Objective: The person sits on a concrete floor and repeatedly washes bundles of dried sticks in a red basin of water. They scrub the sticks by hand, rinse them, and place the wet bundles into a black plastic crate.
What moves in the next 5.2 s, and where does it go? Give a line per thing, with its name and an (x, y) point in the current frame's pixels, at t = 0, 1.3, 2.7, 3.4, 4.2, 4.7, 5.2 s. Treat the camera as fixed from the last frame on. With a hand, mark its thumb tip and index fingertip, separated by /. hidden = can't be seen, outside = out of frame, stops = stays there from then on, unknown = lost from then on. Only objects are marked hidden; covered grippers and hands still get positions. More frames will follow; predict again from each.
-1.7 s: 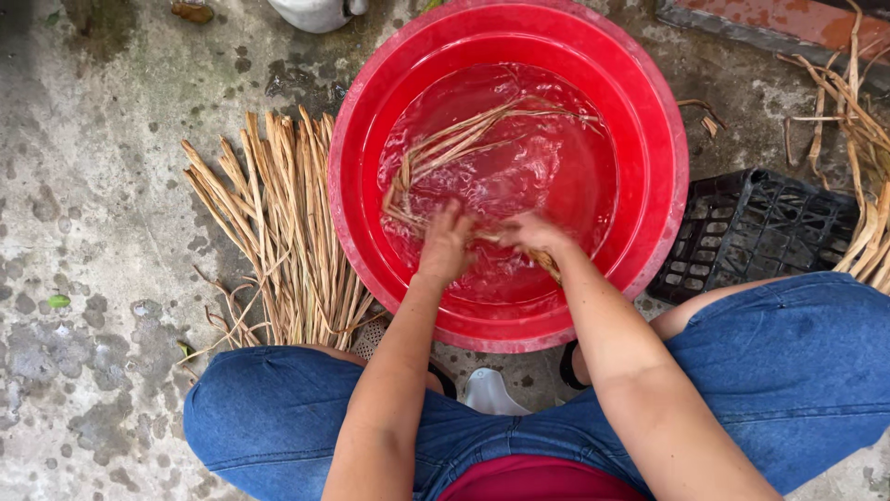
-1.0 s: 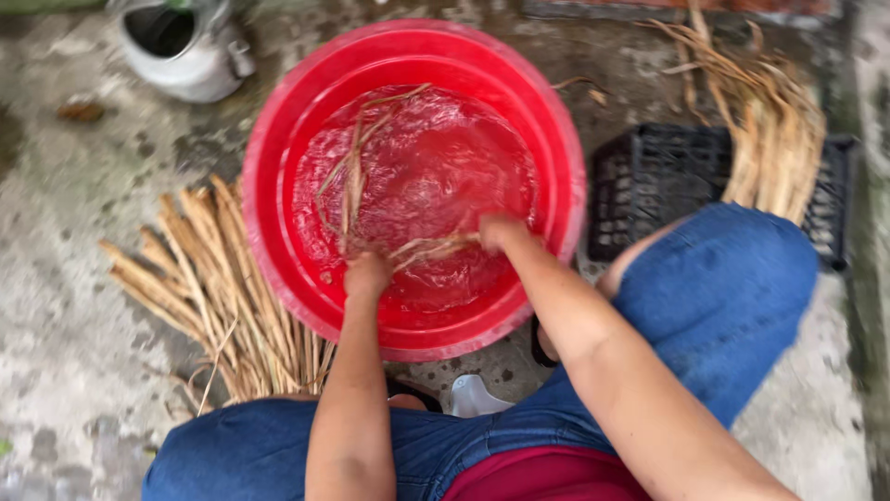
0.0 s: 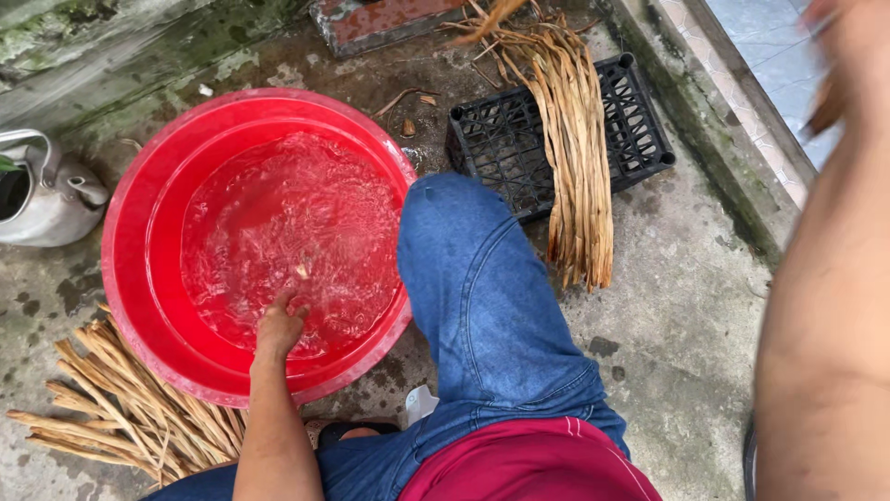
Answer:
small bundle of dried sticks: hidden hidden (156, 456) (73, 453) (196, 224) (284, 195) (283, 152)
left hand: (310, 304)/(293, 285) (280, 247)/(251, 223) (194, 436)/(152, 457) (78, 440)/(89, 441) (191, 234)/(172, 205) unknown
right hand: (791, 30)/(785, 31) (285, 227)/(262, 202) (347, 204)/(320, 178) (318, 212)/(293, 181) (234, 238)/(240, 237) (313, 224)/(325, 219) (355, 211)/(362, 204)

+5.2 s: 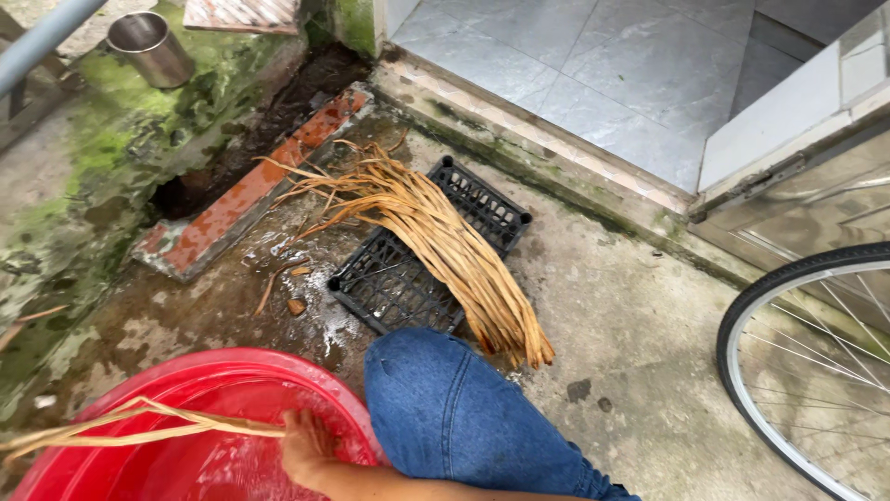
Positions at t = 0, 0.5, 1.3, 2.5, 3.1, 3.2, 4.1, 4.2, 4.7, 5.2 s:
small bundle of dried sticks: (167, 423) (197, 447) (247, 478) outside outside outside outside outside outside outside
left hand: (290, 465)/(284, 474) outside/(301, 488) outside outside outside outside outside outside outside outside
right hand: (283, 434)/(285, 419) outside (256, 455)/(261, 473) (270, 384)/(267, 383) outside outside outside outside (265, 413)/(265, 431) outside

